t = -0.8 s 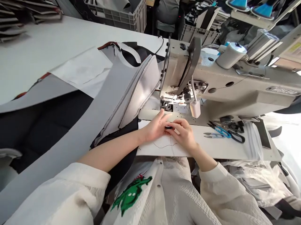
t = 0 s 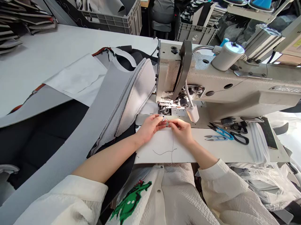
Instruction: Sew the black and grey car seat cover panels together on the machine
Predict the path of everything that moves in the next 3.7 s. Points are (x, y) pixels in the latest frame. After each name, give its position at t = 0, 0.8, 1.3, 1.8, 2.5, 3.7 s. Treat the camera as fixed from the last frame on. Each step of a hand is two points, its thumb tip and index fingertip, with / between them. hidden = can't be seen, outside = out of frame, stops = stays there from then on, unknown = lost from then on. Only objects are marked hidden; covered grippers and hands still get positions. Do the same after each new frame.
small metal bobbin with black thread: (164, 121) (166, 120) (166, 111) stops
left hand: (164, 118)/(162, 119) (166, 121)/(166, 121) (154, 119)/(162, 110) (154, 120)/(163, 111) (157, 119)/(163, 113) (153, 110)/(154, 113)
right hand: (170, 124)/(167, 124) (170, 120)/(169, 123) (171, 107)/(169, 109) unknown

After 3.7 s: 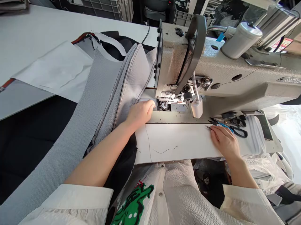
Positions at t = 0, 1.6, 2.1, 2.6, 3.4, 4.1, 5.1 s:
small blue thread snips: (212, 129) (166, 111) (181, 114) (181, 111) (184, 109) (179, 109) (180, 112)
metal bobbin slide plate: (179, 108) hidden (176, 109) (176, 108) (176, 108) (173, 108) (170, 107)
left hand: (152, 106)/(153, 109) (151, 104)/(146, 113) (148, 96)/(146, 102) stops
right hand: (212, 133)/(210, 128) (173, 115)/(169, 111) (180, 117)/(179, 110) (184, 111)/(181, 108) (186, 109)/(182, 108) (180, 107)/(178, 105) unknown

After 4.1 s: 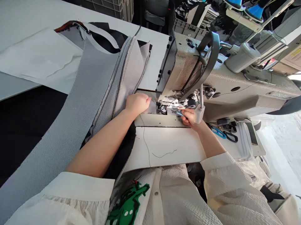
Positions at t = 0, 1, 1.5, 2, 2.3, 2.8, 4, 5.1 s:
black and grey car seat cover: (68, 105) (68, 105) (68, 105) (68, 105) (68, 105) (68, 105) (68, 105) (75, 119)
small blue thread snips: (178, 113) (179, 116) (179, 117) (157, 129) (157, 108) (184, 142) (202, 134) (202, 134)
left hand: (149, 98)/(145, 104) (149, 99)/(145, 105) (149, 98)/(145, 104) (149, 98)/(144, 104) (148, 97)/(145, 104) (149, 97)/(145, 106) (148, 96)/(144, 105) (112, 104)/(121, 103)

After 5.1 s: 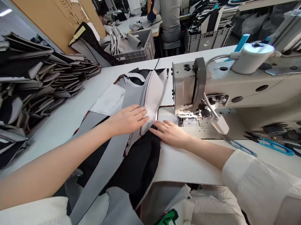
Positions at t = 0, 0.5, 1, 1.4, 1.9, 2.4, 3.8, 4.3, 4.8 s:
black and grey car seat cover: (122, 134) (124, 131) (139, 141) (141, 144) (142, 143) (143, 143) (144, 144) (144, 143) (146, 140)
left hand: (141, 121)/(148, 120) (149, 120)/(152, 115) (180, 127)/(178, 125) (181, 124)/(179, 125) (183, 132)/(182, 127) (184, 131)/(184, 129) (175, 132)/(176, 129) (178, 133)/(180, 128) (180, 131)/(181, 125)
right hand: (161, 135)/(151, 129) (161, 134)/(154, 129) (190, 139)/(180, 134) (193, 136)/(182, 133) (194, 152)/(184, 141) (195, 145)/(186, 141) (192, 148)/(183, 143) (192, 147)/(184, 143) (193, 144)/(185, 140)

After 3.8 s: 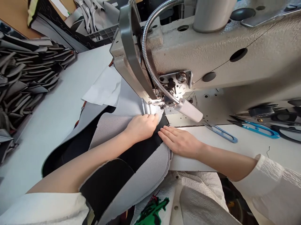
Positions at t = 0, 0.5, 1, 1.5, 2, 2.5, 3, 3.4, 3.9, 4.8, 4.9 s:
black and grey car seat cover: (120, 137) (122, 136) (123, 133) (121, 133) (121, 134) (120, 129) (119, 133) (119, 134) (123, 132) (117, 130) (119, 131)
left hand: (151, 123)/(155, 119) (154, 125)/(159, 118) (157, 122)/(161, 115) (156, 120)/(160, 117) (160, 115)/(162, 119) (156, 110)/(155, 114) (138, 118)/(149, 116) (159, 120)/(156, 122) (162, 108)/(159, 108) (155, 112)/(153, 117) (158, 114)/(155, 120)
right hand: (168, 139)/(159, 134) (168, 139)/(160, 134) (169, 135)/(162, 131) (163, 135)/(159, 129) (163, 128)/(158, 122) (168, 136)/(169, 137) (160, 143)/(162, 137) (156, 138)/(152, 129) (156, 136)/(152, 123) (153, 132)/(151, 124) (153, 131)/(151, 122)

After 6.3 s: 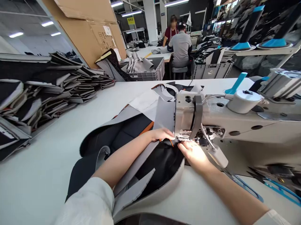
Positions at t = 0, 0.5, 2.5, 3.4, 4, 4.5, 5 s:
black and grey car seat cover: (134, 147) (135, 146) (144, 152) (144, 155) (143, 154) (148, 155) (151, 159)
small blue thread snips: (245, 186) (245, 186) (188, 147) (224, 165) stops
left hand: (176, 141)/(175, 143) (177, 141)/(174, 143) (176, 146)/(175, 154) (171, 147)/(173, 146) (171, 145)/(173, 146) (177, 143)/(175, 146) (177, 146)/(178, 144)
right hand: (184, 148)/(180, 149) (183, 148)/(180, 148) (194, 151)/(191, 146) (189, 162)/(181, 159) (189, 159)/(181, 152) (188, 161)/(180, 149) (186, 163)/(182, 155)

